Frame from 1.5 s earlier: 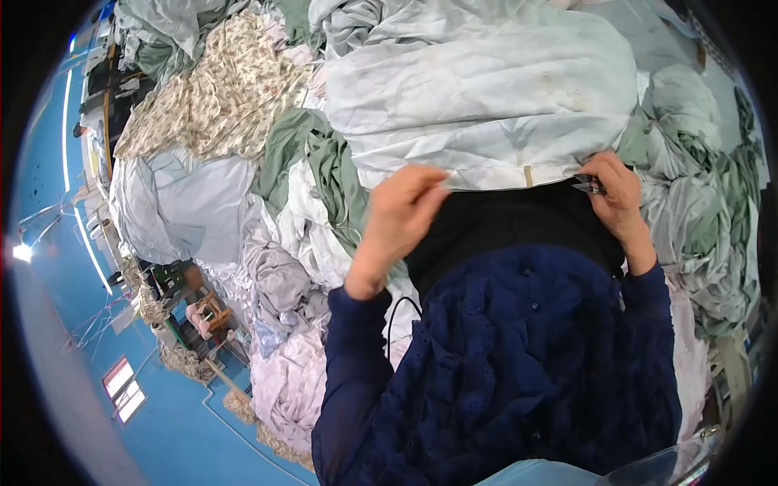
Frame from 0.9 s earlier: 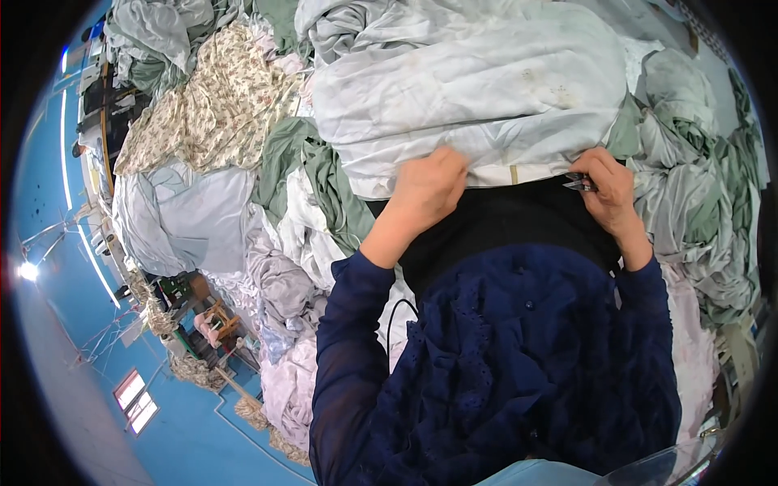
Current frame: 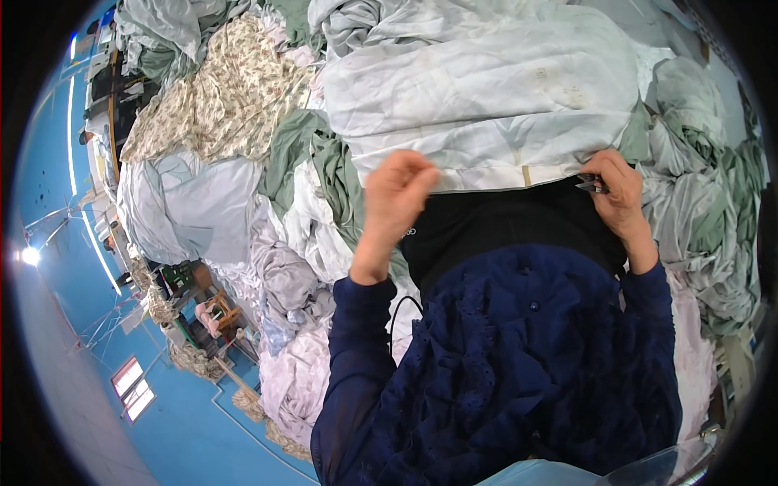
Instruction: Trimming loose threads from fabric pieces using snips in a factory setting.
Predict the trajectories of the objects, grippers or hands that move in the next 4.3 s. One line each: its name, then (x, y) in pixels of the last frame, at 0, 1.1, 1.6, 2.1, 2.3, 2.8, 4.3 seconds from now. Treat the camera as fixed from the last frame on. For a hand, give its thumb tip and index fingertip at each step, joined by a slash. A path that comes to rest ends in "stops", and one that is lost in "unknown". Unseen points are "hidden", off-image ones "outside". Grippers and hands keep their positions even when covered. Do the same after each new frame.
small metal thread snips: (592, 185) (589, 186) (591, 185) (590, 187) (591, 185) (591, 186) (617, 160)
left hand: (433, 174)/(427, 175) (481, 188)/(474, 184) (471, 177)/(467, 173) (392, 181)/(387, 180) (373, 189)/(365, 188) (458, 182)/(457, 177) (296, 194)/(297, 200)
right hand: (597, 180)/(589, 169) (596, 180)/(589, 169) (593, 179)/(589, 170) (595, 181)/(588, 170) (597, 181)/(589, 169) (598, 181)/(589, 169) (600, 146)/(601, 151)

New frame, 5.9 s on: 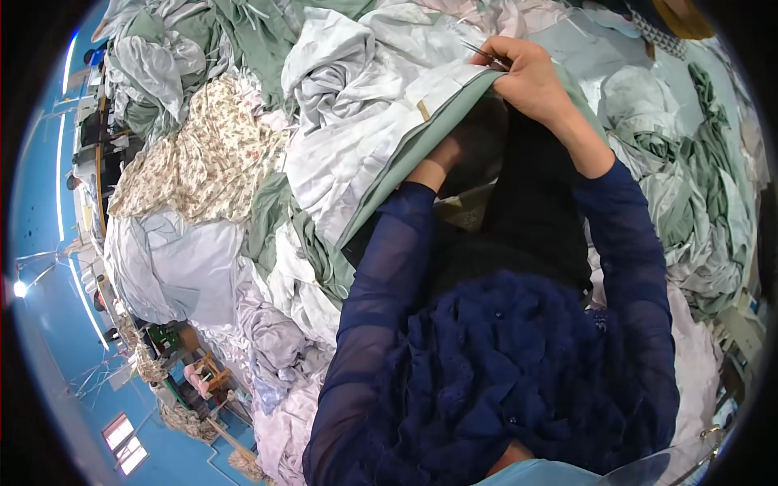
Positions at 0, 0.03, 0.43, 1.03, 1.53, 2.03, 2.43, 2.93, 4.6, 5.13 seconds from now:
small metal thread snips: (486, 55) (485, 55) (518, 95) (511, 101) (553, 162) (576, 90) (590, 155) (595, 187) (633, 106) (634, 104)
pale printed sheet with green underside: (383, 109) (381, 111) (405, 121) (404, 120) (434, 117) (430, 106) (450, 101) (458, 111) (441, 88) (441, 89)
left hand: (465, 122)/(464, 108) (460, 123)/(458, 109) (405, 130)/(391, 113) (402, 126)/(426, 118) (496, 230)/(495, 208) (474, 171)/(459, 130) (432, 156)/(445, 125) (370, 170)/(377, 143) (404, 131)/(405, 136) (405, 133)/(405, 140)
right hand: (490, 75)/(482, 62) (490, 76)/(482, 63) (514, 112)/(509, 99) (518, 117)/(510, 104) (538, 175)/(542, 157) (571, 94)/(563, 69) (587, 155)/(588, 140) (593, 183)/(595, 175) (621, 98)/(627, 105) (627, 100)/(633, 105)

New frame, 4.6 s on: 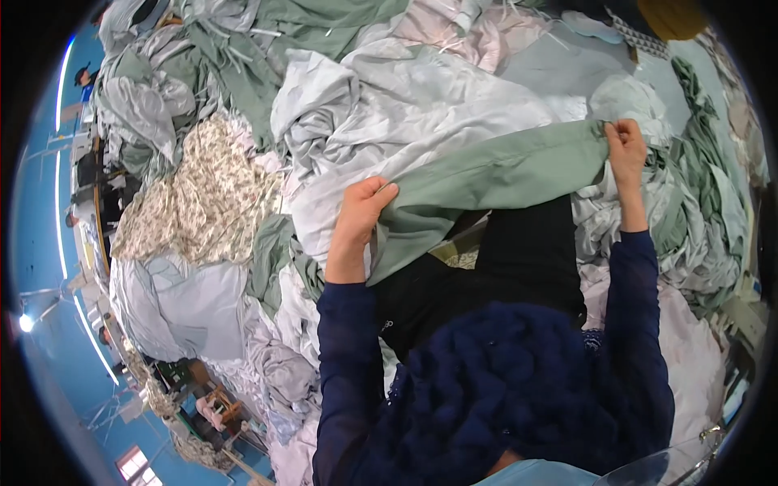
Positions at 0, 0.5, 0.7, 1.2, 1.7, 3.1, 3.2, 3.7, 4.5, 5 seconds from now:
small metal thread snips: (616, 129) (618, 123) (618, 126) (615, 130) (501, 191) (509, 182) (511, 174) (535, 164) (716, 249) hidden
pale printed sheet with green underside: (425, 134) (424, 134) (422, 139) (403, 144) (402, 150) (402, 153) (403, 152) (402, 158) (420, 197) (464, 165)
left hand: (393, 187)/(394, 193) (394, 190)/(395, 197) (395, 190)/(397, 196) (431, 190)/(434, 192) (460, 182)/(464, 181) (466, 196)/(471, 193) (466, 196)/(472, 194) (405, 228)/(408, 217) (343, 232)/(342, 221) (279, 190)/(272, 186)
right hand: (604, 123)/(610, 128) (610, 121)/(616, 125) (609, 122)/(614, 126) (602, 124)/(606, 121) (488, 197)/(486, 177) (494, 188)/(492, 169) (495, 182)/(497, 155) (520, 176)/(524, 176) (700, 228)/(701, 224) unknown

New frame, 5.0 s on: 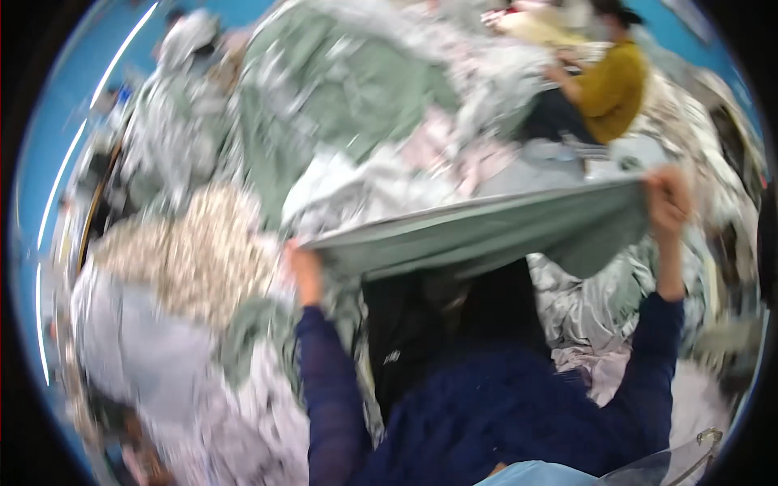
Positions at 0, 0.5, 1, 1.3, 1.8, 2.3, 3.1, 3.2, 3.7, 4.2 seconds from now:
small metal thread snips: (666, 194) (664, 112) (613, 220) (596, 247) (593, 248) (591, 252) (604, 239) (604, 237) (599, 237) (386, 291)
pale printed sheet with green underside: (456, 225) (494, 150) (446, 242) (429, 266) (415, 274) (439, 266) (407, 272) (406, 271) (402, 268) (390, 268)
left hand: (287, 249)/(281, 244) (108, 298)/(96, 275) (281, 329)/(280, 313) (293, 345)/(294, 334) (298, 347)/(298, 332) (290, 346)/(292, 331) (299, 343)/(299, 329) (298, 342)/(298, 329) (336, 345)/(331, 337) (350, 323)/(355, 329)
right hand: (648, 171)/(648, 175) (652, 103)/(648, 109) (602, 215)/(601, 217) (585, 246)/(584, 246) (583, 249)/(582, 247) (582, 249)/(581, 253) (593, 240)/(593, 238) (593, 239)/(593, 238) (589, 238)/(589, 237) (381, 301)/(376, 298)

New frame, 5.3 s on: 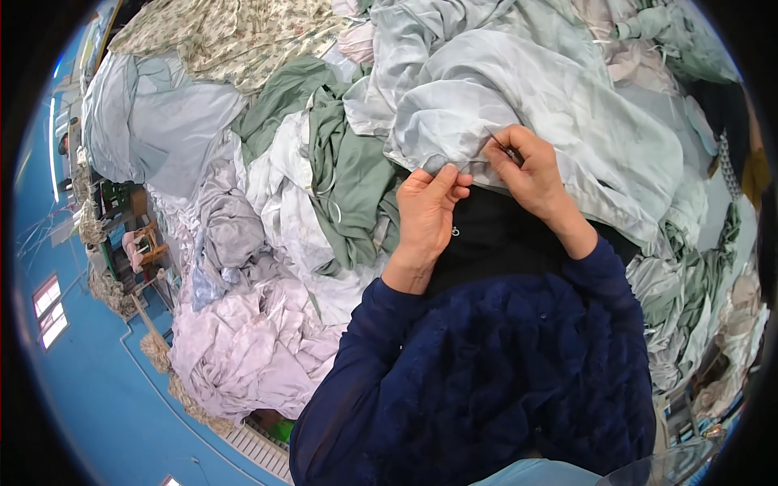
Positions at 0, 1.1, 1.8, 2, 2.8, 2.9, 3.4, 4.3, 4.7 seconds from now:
small metal thread snips: (506, 151) (488, 172) (482, 169) (502, 158) (490, 158) (506, 157) (513, 176) (508, 174) (516, 164)
left hand: (448, 165)/(451, 165) (456, 167)/(456, 172) (458, 168)/(460, 171) (459, 167)/(456, 168) (467, 168)/(459, 163) (466, 167)/(459, 162) (488, 171)/(490, 176) (484, 174)/(491, 173) (489, 178)/(497, 171)
right hand: (491, 156)/(495, 151) (487, 182)/(482, 160) (486, 176)/(481, 159) (496, 167)/(493, 152) (478, 162)/(482, 159) (485, 157)/(489, 157) (493, 182)/(497, 178) (508, 182)/(504, 154) (495, 174)/(496, 162)

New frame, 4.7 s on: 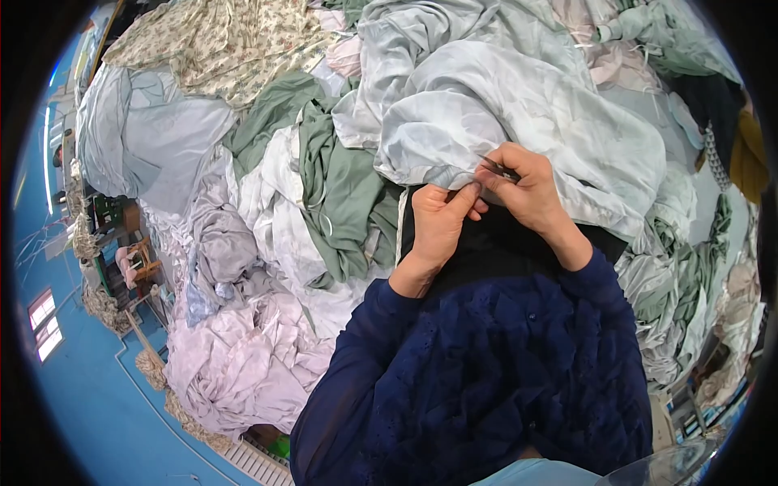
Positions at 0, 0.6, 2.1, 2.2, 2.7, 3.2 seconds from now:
small metal thread snips: (500, 169) (488, 216) (479, 194) (481, 193) (489, 190) hidden
left hand: (474, 184)/(481, 177) (473, 189)/(485, 191) (470, 201)/(471, 208) (469, 202)/(471, 209) (440, 216)/(444, 217) (345, 174)/(352, 171)
right hand: (480, 180)/(480, 168) (497, 202)/(491, 200) (489, 202)/(488, 184) (490, 201)/(490, 183) (490, 198)/(489, 178) (468, 208)/(473, 188)

